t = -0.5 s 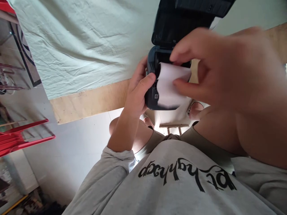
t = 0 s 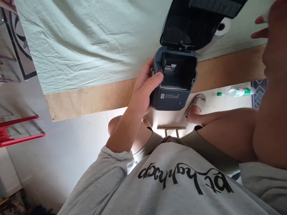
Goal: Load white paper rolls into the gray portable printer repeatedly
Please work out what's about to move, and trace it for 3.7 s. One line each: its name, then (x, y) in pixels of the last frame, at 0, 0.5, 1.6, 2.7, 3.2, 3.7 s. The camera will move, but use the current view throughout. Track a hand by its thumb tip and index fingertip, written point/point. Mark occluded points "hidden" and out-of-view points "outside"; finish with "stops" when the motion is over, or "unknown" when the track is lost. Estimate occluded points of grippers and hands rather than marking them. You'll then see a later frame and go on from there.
gray portable printer: (174, 78) (175, 77) (172, 79) (178, 77) (173, 76) (177, 66)
white paper roll: (222, 28) (222, 28) (189, 62) (179, 92) (174, 95) (178, 86)
left hand: (161, 69)/(164, 56) (162, 69)/(166, 57) (169, 79)/(167, 58) (171, 96)/(162, 49) (171, 75)/(168, 60) (155, 56)/(170, 47)

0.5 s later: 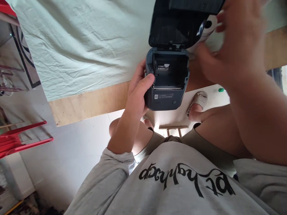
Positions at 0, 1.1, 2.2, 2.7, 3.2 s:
gray portable printer: (167, 78) (164, 80) (169, 78) (165, 77) (168, 67)
white paper roll: (207, 27) (175, 64) (169, 93) (166, 96) (168, 87)
left hand: (152, 71)/(157, 59) (160, 81)/(158, 60) (164, 97)/(153, 52) (162, 77)/(158, 62) (145, 59)/(158, 50)
right hand: (205, 49)/(207, 13) (182, 81)/(181, 52) (220, 48)/(215, 16) (171, 86)/(172, 49) (182, 74)/(184, 29)

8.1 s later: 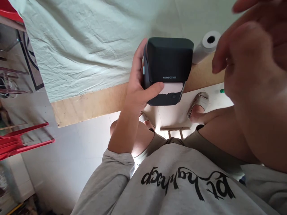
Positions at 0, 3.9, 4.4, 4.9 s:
white paper roll: (171, 88) (246, 28) stops
white paper roll: (206, 46) (212, 46) (196, 50) (172, 58)
left hand: (163, 89)/(151, 44) (149, 61)/(158, 49) (152, 66)/(155, 49) (157, 71)/(154, 48)
right hand: (226, 37)/(217, 33) (195, 63)/(216, 16) (195, 66)/(184, 32) (177, 63)/(172, 54)

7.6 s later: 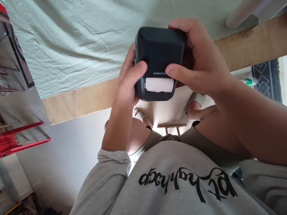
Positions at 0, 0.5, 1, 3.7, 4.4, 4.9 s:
white paper roll: (243, 12) (243, 12) (243, 12) (243, 12) (193, 38) (171, 49)
white paper roll: (160, 85) (157, 82) (156, 82) (195, 34) stops
left hand: (142, 55)/(150, 40) (130, 50)/(147, 55) (131, 49)/(152, 52) (143, 50)/(155, 58) (140, 41)/(158, 58) (144, 57)/(155, 54)
right hand: (167, 74)/(169, 30) (170, 75)/(167, 22) (169, 78)/(167, 27) unknown

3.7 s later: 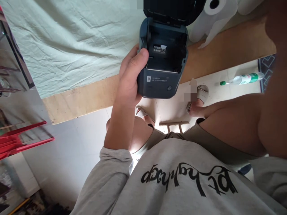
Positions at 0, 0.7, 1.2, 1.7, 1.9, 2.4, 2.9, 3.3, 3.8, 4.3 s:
white paper roll: (249, 6) (199, 29) (176, 39) (162, 63) (165, 66) (163, 81) (162, 81) (162, 79) (158, 78) (166, 56)
left hand: (146, 40)/(159, 49) (143, 27)/(163, 48) (147, 47)/(159, 44) (155, 78)/(150, 27) (157, 73)/(151, 28) (150, 76)/(146, 28) (153, 62)/(153, 39) (137, 57)/(148, 32) (140, 60)/(143, 49) (146, 53)/(160, 36)

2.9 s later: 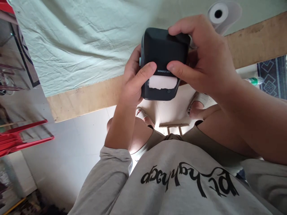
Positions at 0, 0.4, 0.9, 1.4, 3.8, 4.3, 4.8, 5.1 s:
white paper roll: (163, 82) (162, 80) (158, 80) (166, 59) hidden hidden hidden (251, 7)
white paper roll: (218, 16) (218, 16) (218, 16) (218, 16) (218, 16) (204, 29) (183, 48) (174, 52)
left hand: (155, 65)/(155, 44) (139, 60)/(150, 37) (142, 63)/(146, 53) (148, 56)/(161, 41) (151, 55)/(158, 40) (149, 54)/(157, 42) (149, 55)/(156, 41) (152, 57)/(159, 41)
right hand: (170, 66)/(170, 36) (176, 73)/(174, 36) (173, 80)/(174, 32) (192, 37)/(184, 27) (200, 42)/(208, 9) unknown

